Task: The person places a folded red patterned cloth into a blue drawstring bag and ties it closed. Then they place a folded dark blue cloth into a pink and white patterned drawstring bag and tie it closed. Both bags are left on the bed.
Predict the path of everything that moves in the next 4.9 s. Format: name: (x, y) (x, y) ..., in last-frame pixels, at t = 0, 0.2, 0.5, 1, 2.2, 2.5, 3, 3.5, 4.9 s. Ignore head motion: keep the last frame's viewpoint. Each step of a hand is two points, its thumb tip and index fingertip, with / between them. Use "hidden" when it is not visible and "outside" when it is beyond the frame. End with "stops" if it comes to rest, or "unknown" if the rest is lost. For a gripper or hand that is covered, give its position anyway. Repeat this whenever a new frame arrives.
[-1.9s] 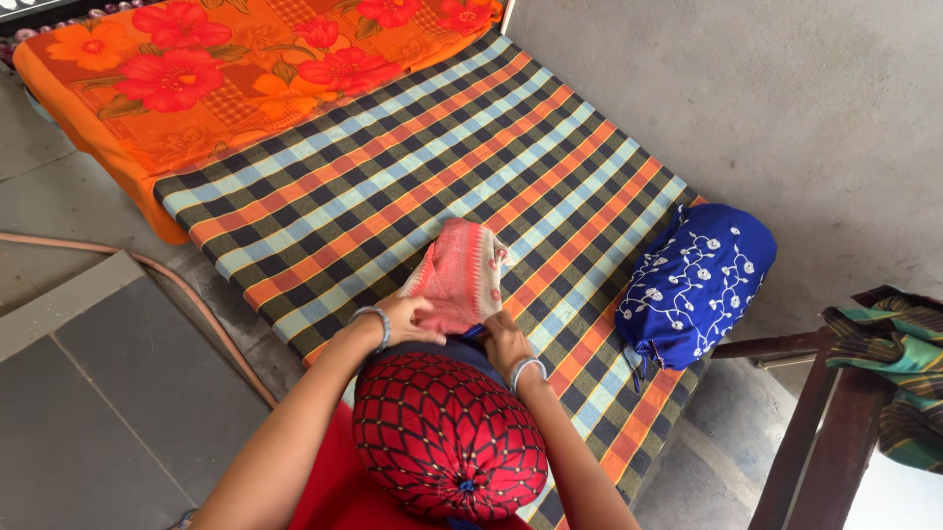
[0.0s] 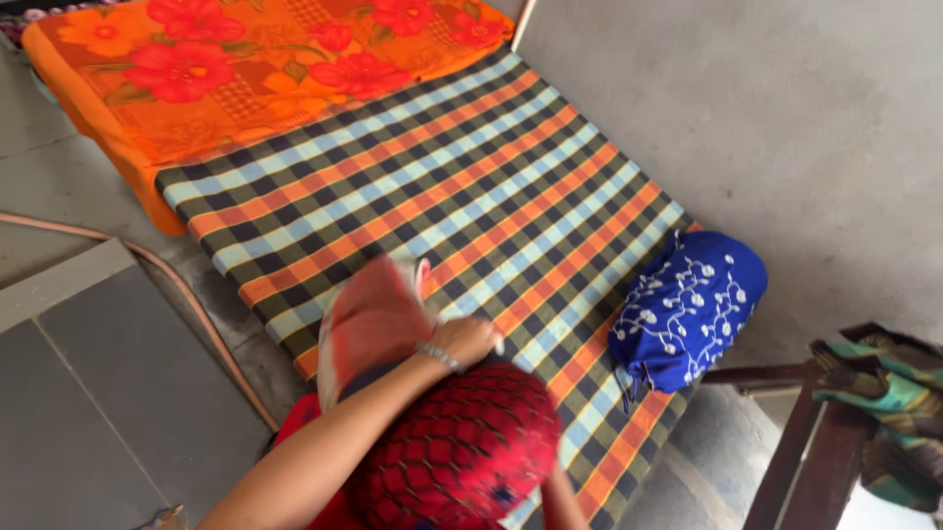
red patterned bolster with navy band: (458, 442) (456, 455) (450, 457) (453, 459) (460, 268) (431, 309) (482, 202) (475, 226) (458, 297)
pink and white cover with blue ties: (377, 321) (376, 334) (378, 329) (380, 344) (403, 323) (332, 257) (430, 314) (452, 291) (451, 325)
left hand: (496, 346)/(487, 355) (485, 359)/(476, 359) (420, 385)/(421, 371) (336, 391)/(328, 376) (353, 196)/(359, 185) (326, 266)/(320, 259) (350, 132)/(354, 131) (353, 146)/(367, 148) (391, 198)/(378, 181)
right hand: (500, 401)/(498, 396) (501, 368)/(497, 350) (479, 379)/(466, 374) (478, 386)/(472, 391) (508, 258)/(510, 241) (517, 291)/(519, 288) (591, 218)/(586, 207) (602, 216)/(592, 201) (627, 231)/(602, 226)

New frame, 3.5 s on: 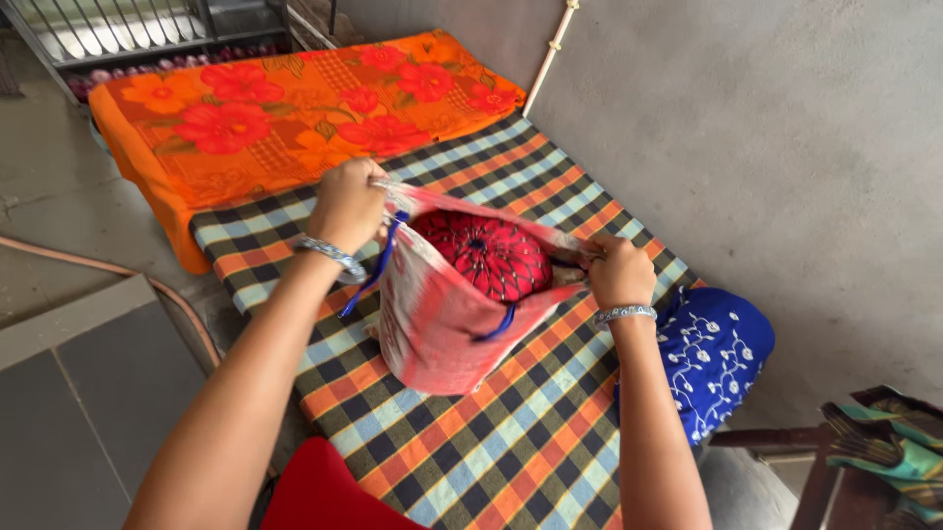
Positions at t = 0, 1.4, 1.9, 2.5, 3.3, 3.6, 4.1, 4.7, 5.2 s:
red patterned bolster with navy band: (482, 258) (467, 315) hidden hidden hidden (477, 285) hidden hidden hidden
pink and white cover with blue ties: (460, 317) (460, 341) (460, 383) (448, 352) (421, 303) (452, 335) (433, 340) (434, 340) (418, 299)
left hand: (377, 183)/(389, 185) (413, 225)/(402, 211) (533, 292)/(527, 285) (527, 251)/(534, 269) (565, 270)/(558, 269) (491, 149)/(508, 167) (552, 269)/(518, 299) (518, 264)/(513, 284) (525, 287)/(512, 278)
right hand: (598, 252)/(589, 238) (618, 261)/(596, 256) (535, 249)/(508, 249) (467, 386)/(494, 375) (540, 281)/(542, 277) (539, 283)/(528, 281) (539, 307)/(510, 291) (559, 287)/(536, 266) (545, 228)/(529, 231)

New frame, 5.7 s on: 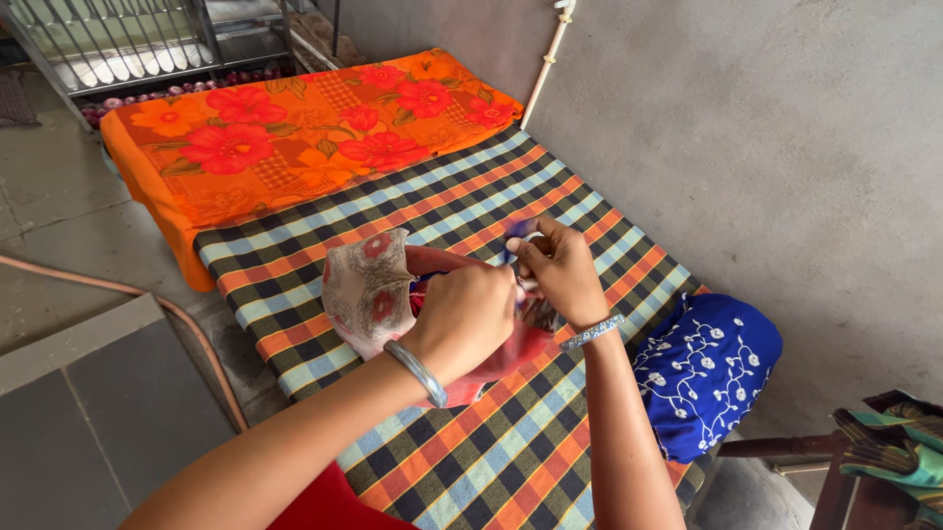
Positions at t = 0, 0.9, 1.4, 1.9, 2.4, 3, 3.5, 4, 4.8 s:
pink and white cover with blue ties: (405, 306) (437, 334) (442, 330) (407, 303) (408, 296) (410, 298) (411, 292) (415, 292) (418, 297)
left hand: (510, 290)/(502, 293) (519, 275)/(517, 288) (500, 259)/(495, 278) (509, 281)/(510, 299) (512, 287)/(506, 260) (517, 284)/(506, 304) (522, 273)/(519, 285) (523, 279)/(522, 284) (532, 274)/(522, 283)
right hand: (512, 243)/(509, 244) (560, 273)/(546, 291) (573, 276)/(563, 301) (530, 265)/(521, 264) (507, 240)/(496, 247) (501, 248)/(501, 241) (517, 287)/(527, 279) (523, 282)/(533, 283) (524, 303)/(538, 271)

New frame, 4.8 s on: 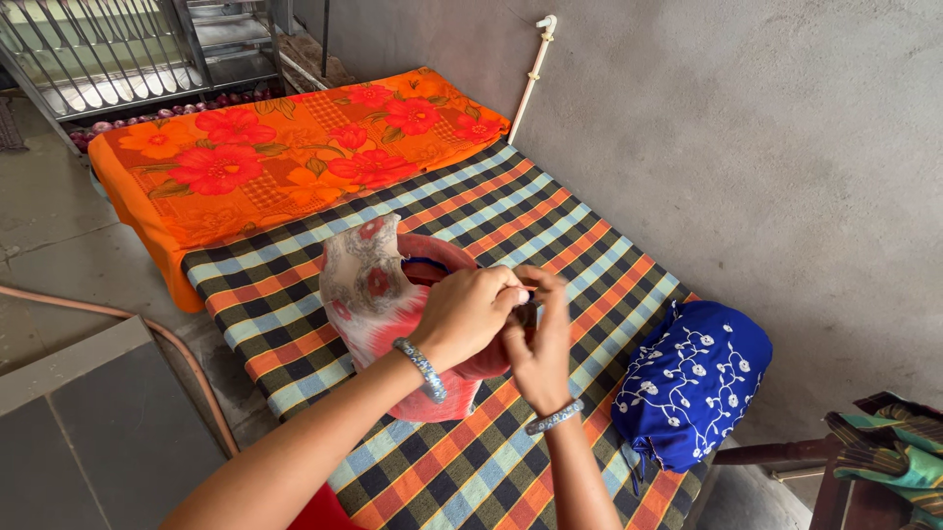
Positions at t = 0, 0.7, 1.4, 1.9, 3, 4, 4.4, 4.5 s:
pink and white cover with blue ties: (408, 314) (454, 339) (438, 339) (440, 357) (451, 370) (439, 377) (435, 352) (441, 347)
left hand: (523, 287)/(514, 296) (432, 276)/(433, 268) (400, 277)/(420, 281) (452, 297)/(463, 292) (473, 289)/(502, 265) (422, 298)/(432, 288) (438, 293)/(425, 298) (435, 300)/(431, 310)
right hand: (516, 318)/(528, 285) (558, 304)/(580, 289) (491, 293)/(482, 230) (465, 305)/(491, 234) (470, 305)/(467, 297) (442, 299)/(437, 295) (434, 314)/(423, 314) (429, 322)/(419, 323)

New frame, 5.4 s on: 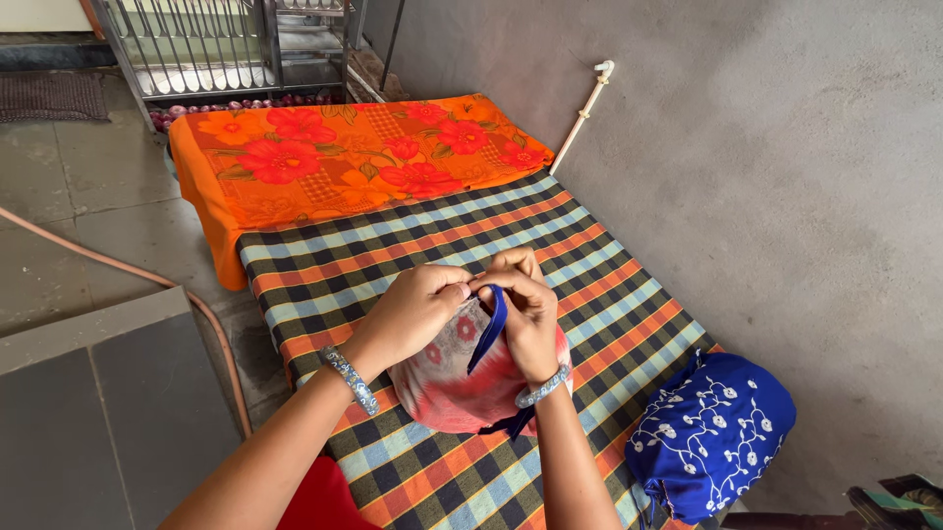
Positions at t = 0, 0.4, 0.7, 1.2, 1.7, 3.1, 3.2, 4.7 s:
left hand: (468, 285)/(464, 297) (474, 291)/(457, 282) (470, 296)/(470, 301) (467, 272)/(473, 287) (442, 273)/(434, 281) (467, 269)/(460, 259) (468, 269)/(463, 258) (468, 264)/(466, 275)
right hand: (478, 292)/(474, 283) (488, 259)/(476, 266) (489, 252)/(484, 259) (475, 290)/(482, 283) (518, 275)/(514, 283) (490, 254)/(476, 253) (491, 252)/(476, 255) (495, 275)/(503, 274)

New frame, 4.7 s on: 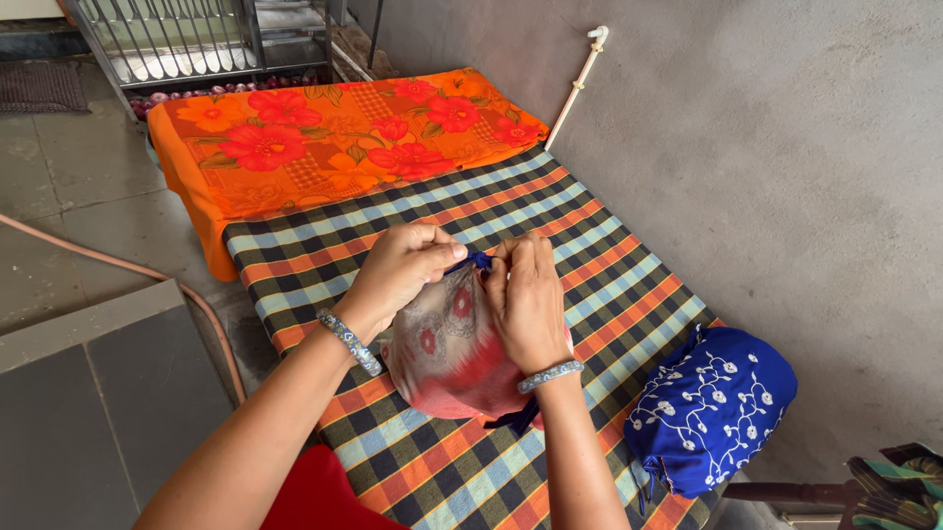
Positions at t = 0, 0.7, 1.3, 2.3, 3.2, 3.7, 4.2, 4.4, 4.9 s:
pink and white cover with blue ties: (460, 349) (503, 348) (494, 464) outside outside outside outside stops
left hand: (464, 251)/(463, 262) (477, 350)/(481, 336) (432, 382)/(443, 403) outside/(543, 495) outside (428, 525)/(438, 504) (385, 506)/(397, 467) (392, 477)/(403, 435) (361, 382)/(360, 335)
right hand: (491, 262)/(500, 261) (578, 312)/(570, 323) (562, 446)/(537, 443) outside outside outside outside outside (478, 427)/(526, 414)

